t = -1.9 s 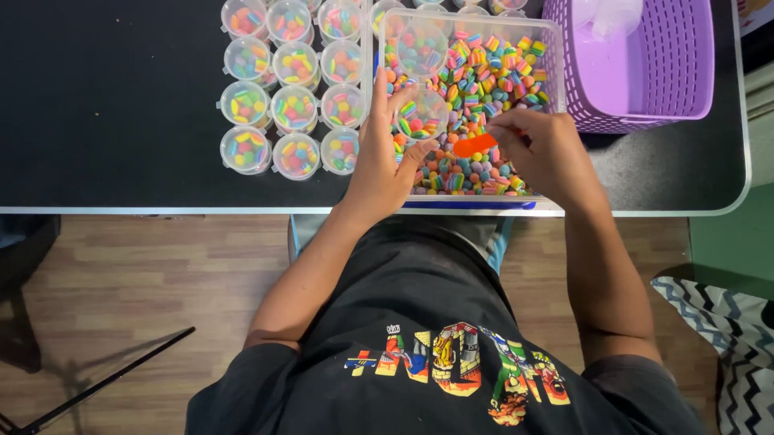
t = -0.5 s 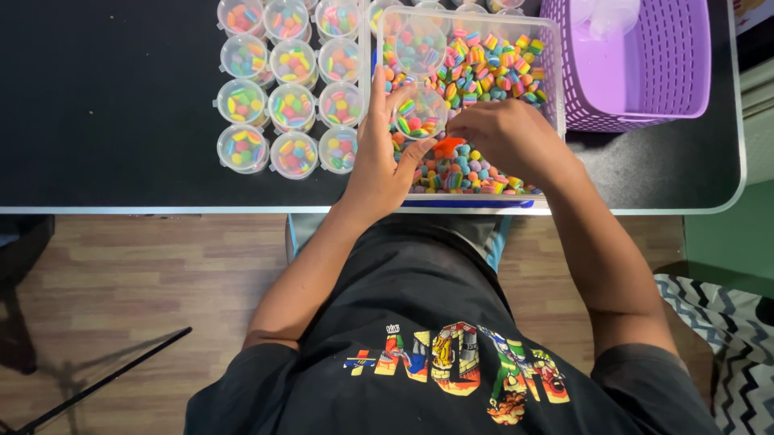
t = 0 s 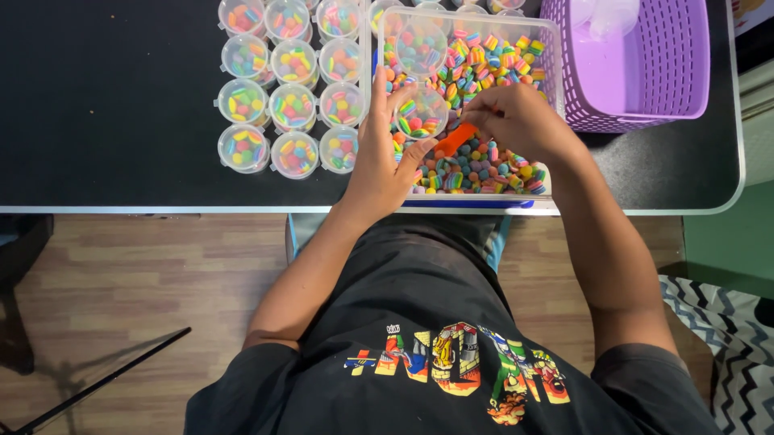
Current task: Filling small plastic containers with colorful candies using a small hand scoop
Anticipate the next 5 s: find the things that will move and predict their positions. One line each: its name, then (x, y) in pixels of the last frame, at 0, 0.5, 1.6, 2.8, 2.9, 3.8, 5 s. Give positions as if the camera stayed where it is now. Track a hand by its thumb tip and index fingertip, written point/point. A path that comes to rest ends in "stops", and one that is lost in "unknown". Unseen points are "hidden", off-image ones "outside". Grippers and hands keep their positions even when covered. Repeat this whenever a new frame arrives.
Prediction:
orange plastic scoop: (457, 138) (459, 132) (463, 93) (431, 106) (429, 114) (496, 103) (482, 146)
right hand: (465, 119)/(467, 128) (473, 104)/(477, 126) (489, 69)/(483, 80) (475, 112)/(459, 118) (462, 112)/(450, 115) (528, 95)/(517, 93) (497, 132)/(490, 138)

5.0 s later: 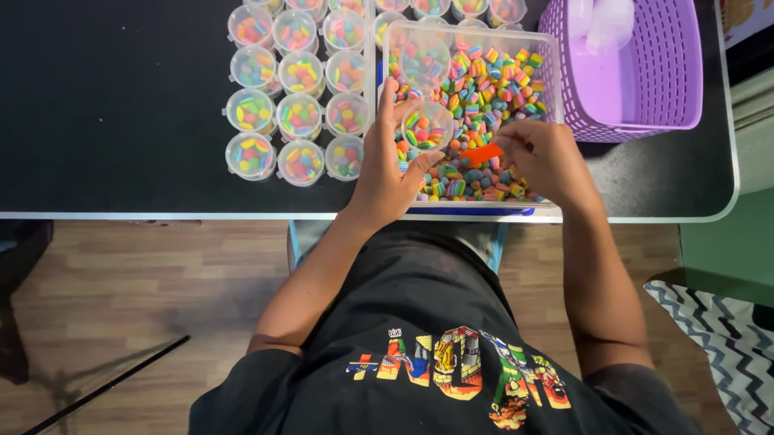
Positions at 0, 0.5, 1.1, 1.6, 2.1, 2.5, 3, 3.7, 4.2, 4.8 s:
orange plastic scoop: (484, 153) (487, 147) (490, 107) (464, 112) (444, 126) (506, 116) (491, 149) (513, 154) (504, 159) (501, 150)
right hand: (498, 141)/(492, 146) (497, 126)/(498, 143) (521, 85)/(512, 91) (487, 113)/(483, 107) (469, 126)/(464, 118) (539, 110)/(527, 109) (509, 139)/(504, 140) (529, 147)/(524, 142) (517, 145)/(512, 146) (520, 130)/(514, 138)

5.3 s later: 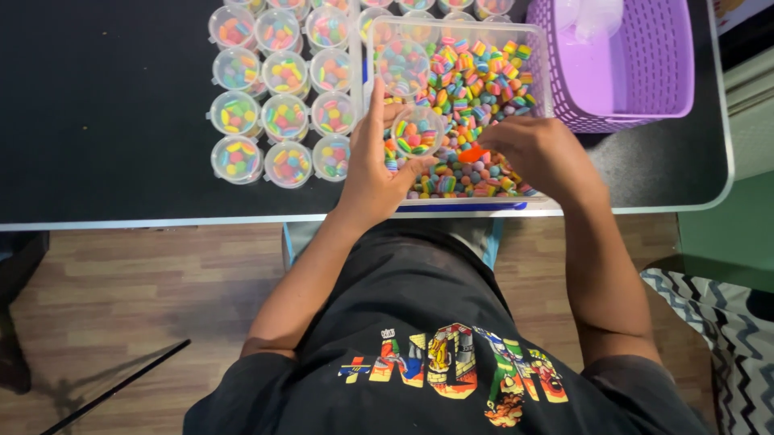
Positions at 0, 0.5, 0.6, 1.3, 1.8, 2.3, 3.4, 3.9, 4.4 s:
orange plastic scoop: (474, 153) (471, 157) (469, 157) (478, 148) (481, 107) (445, 121) (519, 155) stops
small clear lidded container: (417, 132) (418, 132) (418, 131) (418, 131) (421, 135) (419, 135) (421, 141) (431, 144) (435, 156)
left hand: (432, 155)/(377, 85) (433, 155)/(379, 84) (432, 154)/(379, 83) (433, 154)/(379, 83) (436, 155)/(379, 84) (439, 157)/(379, 81) (439, 167)/(387, 89) (447, 178)/(417, 132) (458, 183)/(432, 146)
right hand: (495, 140)/(482, 144) (493, 148)/(480, 146) (494, 146)/(479, 148) (491, 123)/(489, 137) (506, 85)/(500, 92) (464, 125)/(454, 118) (473, 139)/(496, 75) (425, 172)/(455, 102) (435, 166)/(430, 154)

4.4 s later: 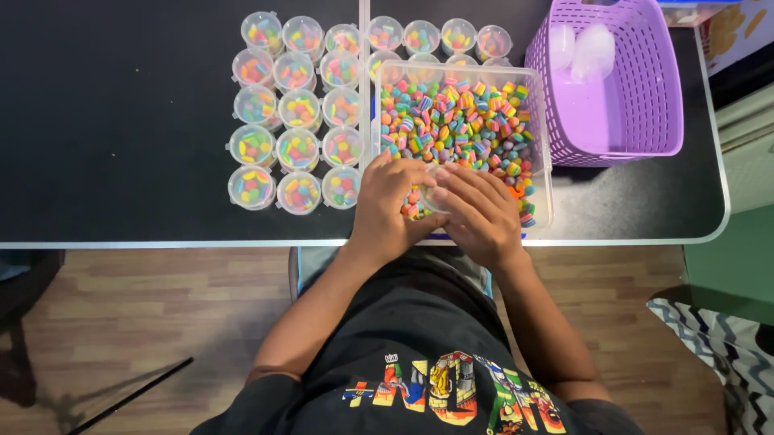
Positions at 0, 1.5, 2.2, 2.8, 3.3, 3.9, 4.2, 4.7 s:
small clear lidded container: (435, 193) (438, 207) (438, 203) (436, 210) (433, 200) (353, 19) (350, 24) (346, 38)
left hand: (457, 218)/(432, 185) (450, 216)/(450, 185) (449, 212)/(448, 188) (448, 214)/(446, 193) (442, 219)/(437, 195) (360, 39)/outside (353, 43)/outside (373, 38)/outside
right hand: (435, 203)/(430, 192) (447, 198)/(452, 195) (444, 198)/(450, 191) (443, 202)/(444, 197) (451, 198)/(442, 201) (432, 207)/(447, 188) stops

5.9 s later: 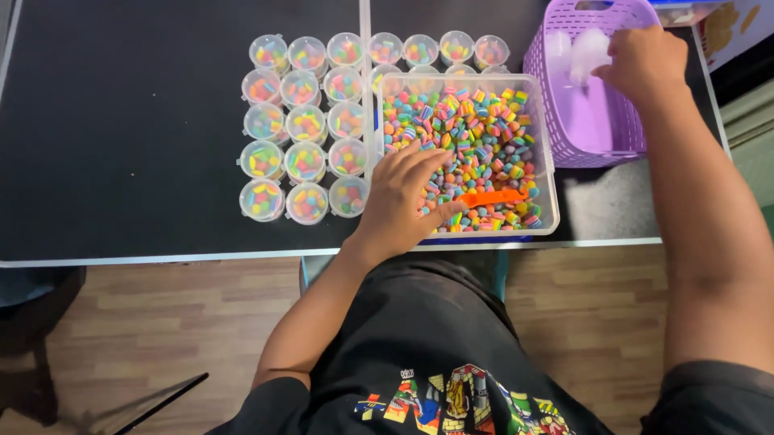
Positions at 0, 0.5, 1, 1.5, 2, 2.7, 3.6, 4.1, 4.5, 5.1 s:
orange plastic scoop: (491, 197) (491, 197) (491, 197) (491, 197) (486, 198) (474, 182) (452, 195) (451, 203) (441, 204) (437, 208)
small clear lidded container: (593, 53) (605, 69) (473, 164) (433, 189) (433, 190) (424, 184) stops
left hand: (461, 207)/(450, 155) (459, 208)/(442, 152) (466, 235)/(427, 133) (450, 207)/(418, 133) (456, 216)/(414, 135) (454, 201)/(388, 126) stops
right hand: (594, 72)/(612, 54) (640, 60)/(643, 67) (494, 170)/(487, 154) (463, 182)/(455, 162) (497, 213)/(494, 192) (500, 181)/(494, 166) (486, 189)/(478, 183) (493, 195)/(477, 193) (470, 199)/(466, 197) (474, 189)/(473, 198)

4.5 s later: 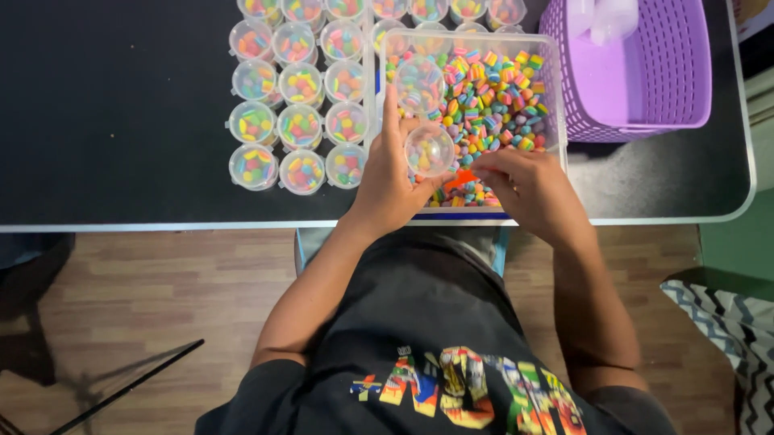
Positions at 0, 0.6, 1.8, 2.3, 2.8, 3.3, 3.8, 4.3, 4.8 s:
orange plastic scoop: (463, 178) (462, 180) (419, 151) (427, 149) (443, 147) (484, 159) (479, 185) (469, 189) (480, 182)
left hand: (453, 170)/(389, 91) (455, 172)/(389, 90) (454, 177)/(427, 107) (440, 179)/(400, 90) (460, 180)/(397, 90) (448, 164)/(391, 92) (451, 167)/(389, 91) stops
right hand: (478, 173)/(474, 170) (482, 162)/(481, 173) (444, 141)/(427, 124) (440, 152)/(415, 132) (471, 141)/(453, 123) (506, 159)/(499, 139) (503, 181)/(495, 175) (499, 178)/(487, 176) (500, 169)/(490, 166)

